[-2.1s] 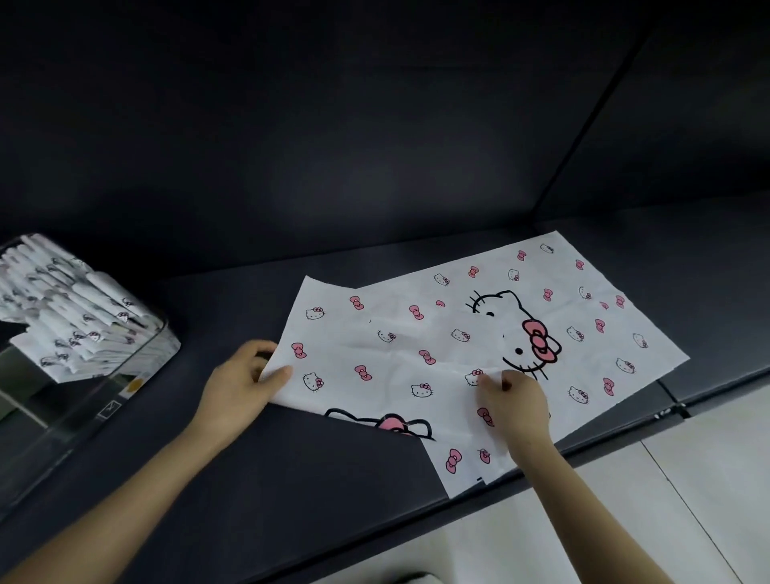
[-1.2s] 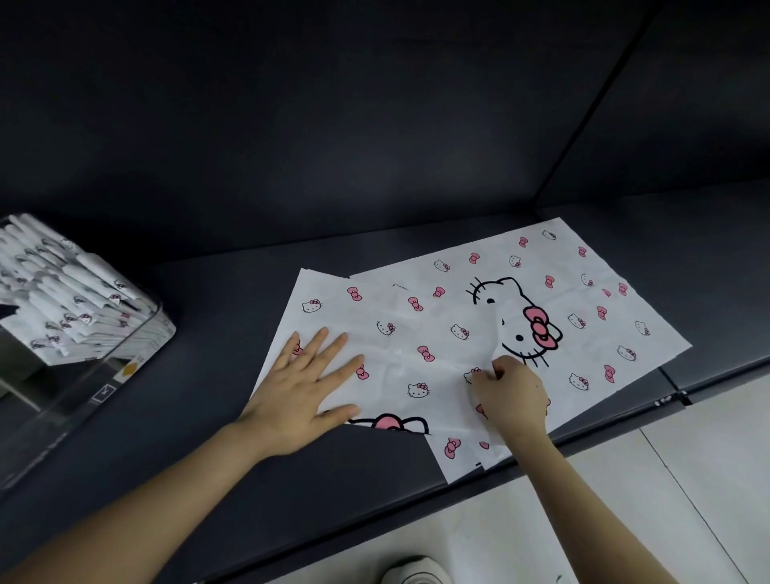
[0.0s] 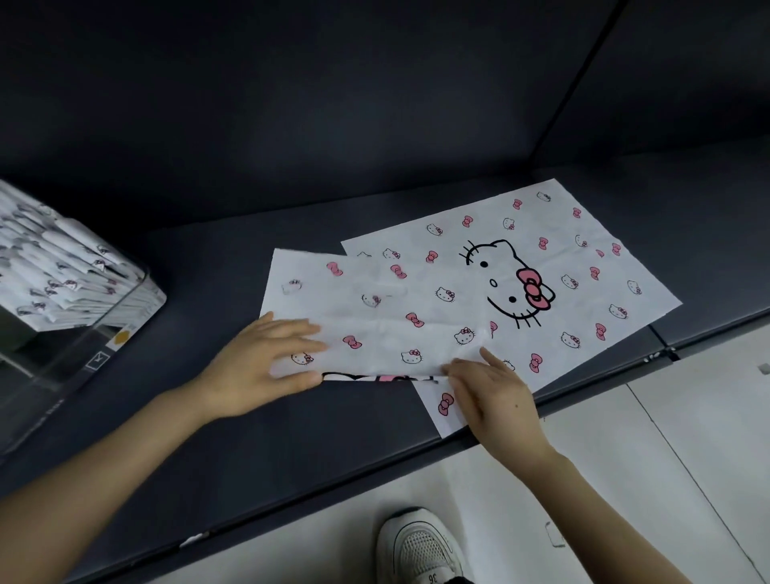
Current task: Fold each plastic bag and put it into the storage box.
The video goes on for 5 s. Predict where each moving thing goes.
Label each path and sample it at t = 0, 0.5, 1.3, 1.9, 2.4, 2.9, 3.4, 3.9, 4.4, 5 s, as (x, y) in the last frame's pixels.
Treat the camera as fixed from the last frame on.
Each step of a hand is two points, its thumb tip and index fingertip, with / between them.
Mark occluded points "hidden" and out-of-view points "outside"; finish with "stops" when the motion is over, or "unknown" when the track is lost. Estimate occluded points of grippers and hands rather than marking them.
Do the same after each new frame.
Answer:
white Hello Kitty plastic bag: (373, 319) (368, 348) (376, 327) (374, 329) (373, 327) (376, 335) (361, 349) (332, 361) (308, 316) (291, 329)
left hand: (323, 374)/(334, 341) (257, 351)/(273, 372) (259, 321)/(259, 321) (357, 331)/(342, 310) (368, 341)/(355, 292) (365, 342)/(353, 303) (341, 355)/(354, 303) (345, 442)/(356, 371) (290, 342)/(304, 332) (269, 344)/(263, 321)
right hand: (453, 373)/(444, 376) (469, 411)/(450, 370) (469, 323)/(497, 343) (471, 322)/(481, 337) (416, 333)/(417, 298) (457, 328)/(466, 309) (438, 374)/(437, 351) (391, 403)/(389, 400) (335, 334)/(340, 343) (326, 328)/(326, 330)

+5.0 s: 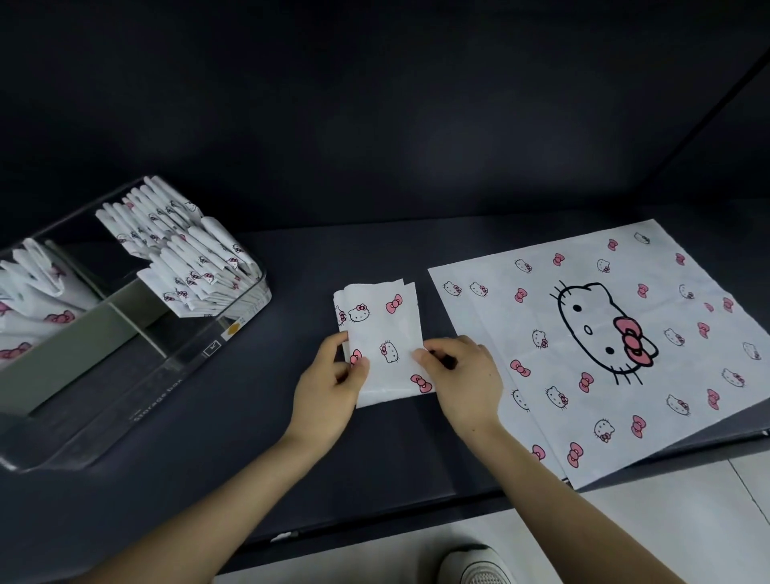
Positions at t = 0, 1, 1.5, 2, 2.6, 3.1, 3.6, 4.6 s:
white Hello Kitty plastic bag: (385, 342) (369, 340) (366, 344) (365, 343) (373, 342) (371, 340) (369, 346) (375, 341)
left hand: (364, 354)/(361, 331) (371, 365)/(380, 332) (370, 357)/(370, 311) (367, 348)/(367, 311) (345, 350)/(343, 364) (336, 334)/(321, 310) (357, 353)/(362, 321) (357, 356)/(353, 328)
right hand: (417, 346)/(416, 347) (397, 337)/(411, 346) (384, 360)/(403, 327) (407, 374)/(404, 365) (392, 361)/(393, 352) (402, 337)/(426, 354) (376, 349)/(384, 321) (398, 343)/(412, 350)

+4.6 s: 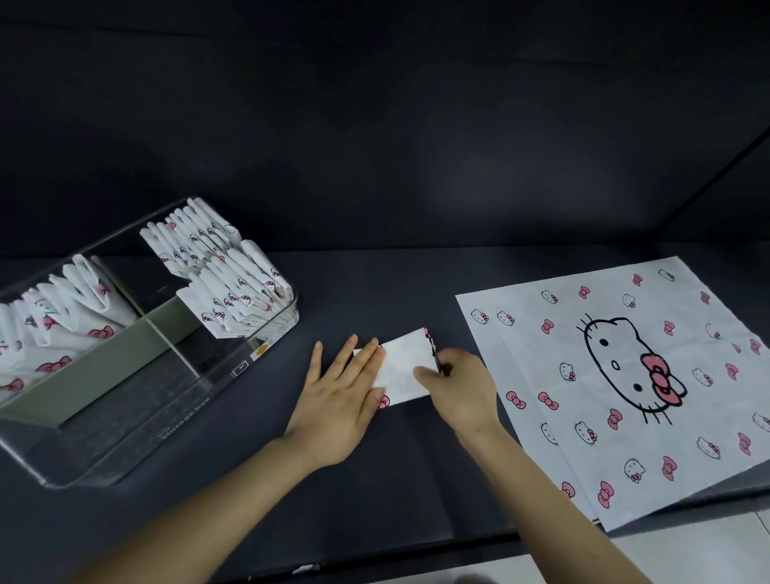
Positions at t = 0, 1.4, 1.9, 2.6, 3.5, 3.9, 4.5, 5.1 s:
white Hello Kitty plastic bag: (399, 368) (88, 260) (41, 282) (63, 287) hidden hidden hidden hidden
white Hello Kitty plastic bag: (628, 367) (628, 367) (628, 367) (628, 367) (628, 367) (629, 367) (539, 424) (496, 448)
left hand: (382, 384)/(376, 353) (44, 321)/(77, 328) (37, 322)/(68, 305) (32, 321)/(55, 289) (229, 342)/(243, 327) (386, 394)/(392, 380) (428, 371)/(422, 361) (331, 437)/(359, 425)
right hand: (422, 372)/(439, 381) (125, 227)/(101, 235) (43, 267)/(40, 252) (47, 278)/(63, 265) (408, 341)/(418, 335) (521, 409)/(515, 409) (531, 453)/(542, 458) (430, 532)/(426, 468)

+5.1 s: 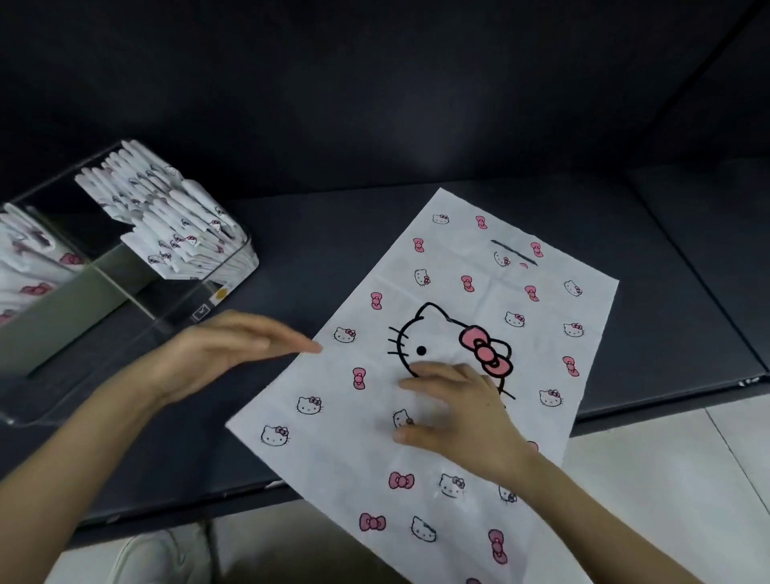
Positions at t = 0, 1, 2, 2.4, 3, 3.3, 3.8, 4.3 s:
white Hello Kitty plastic bag: (445, 361) (416, 340) (412, 297) (413, 300) (417, 289) stops
left hand: (278, 357)/(314, 350) (297, 277)/(297, 299) (313, 303)/(315, 286) (364, 329)/(370, 301) (366, 306)/(366, 277) (380, 324)/(371, 274) (381, 328)/(372, 271) (379, 324)/(371, 267)
right hand: (386, 440)/(388, 389) (497, 287)/(456, 298) (514, 318)/(530, 329) (517, 309)/(538, 324) (519, 283)/(528, 308) (524, 283)/(546, 287) (452, 338)/(455, 319) (471, 360)/(473, 354)

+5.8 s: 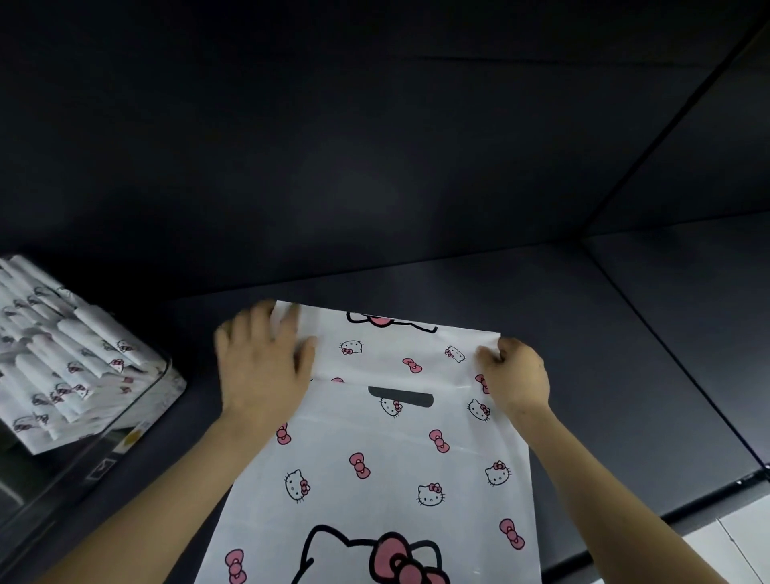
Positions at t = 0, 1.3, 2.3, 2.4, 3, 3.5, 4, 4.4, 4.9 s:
white Hello Kitty plastic bag: (385, 350) (387, 353) (392, 352) (406, 355) (355, 399) (327, 374) (333, 378) stops
left hand: (306, 335)/(287, 313) (372, 365)/(351, 325) (365, 355)/(352, 308) (372, 371)/(364, 324) (343, 432)/(339, 483) (310, 396)/(327, 396) (314, 398)/(307, 369) (333, 405)/(324, 365) (338, 421)/(323, 349)
right hand: (491, 357)/(504, 365) (494, 335)/(505, 319) (483, 351)/(474, 322) (488, 381)/(483, 351) (445, 399)/(420, 422) (372, 377)/(394, 402) (381, 382)/(399, 395) (364, 377)/(380, 395) (397, 404)/(404, 374)

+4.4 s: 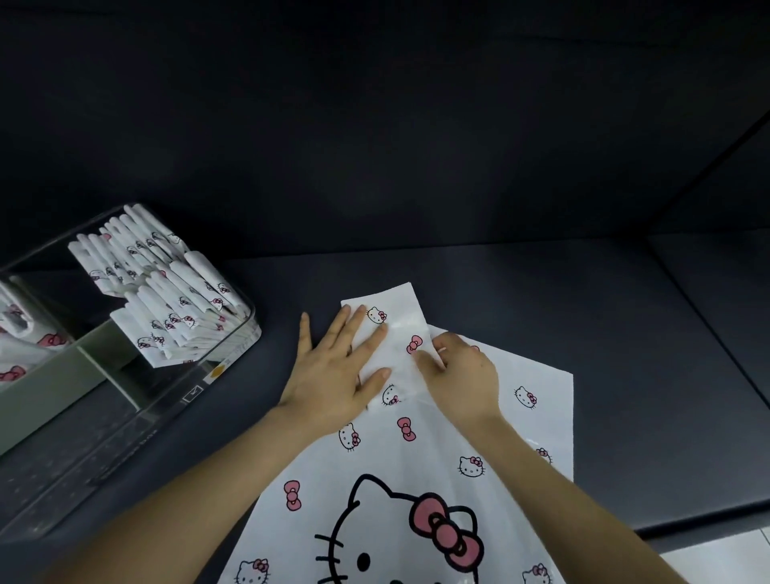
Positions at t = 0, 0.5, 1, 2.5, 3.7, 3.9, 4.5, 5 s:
white Hello Kitty plastic bag: (390, 343) (390, 343) (386, 344) (383, 319) (381, 294) (349, 310) (75, 321) outside
left hand: (388, 367)/(378, 333) (395, 378)/(381, 316) (386, 411)/(386, 368) (372, 329)/(366, 310) (362, 304)/(350, 267) (330, 291)/(330, 276) (57, 313)/(49, 305) outside/(19, 322)
right hand: (418, 345)/(432, 363) (449, 372)/(455, 347) (423, 377)/(425, 383) (408, 326)/(396, 296) (411, 297)/(416, 300) (383, 300)/(394, 299) (68, 363)/(25, 294) (13, 262)/outside

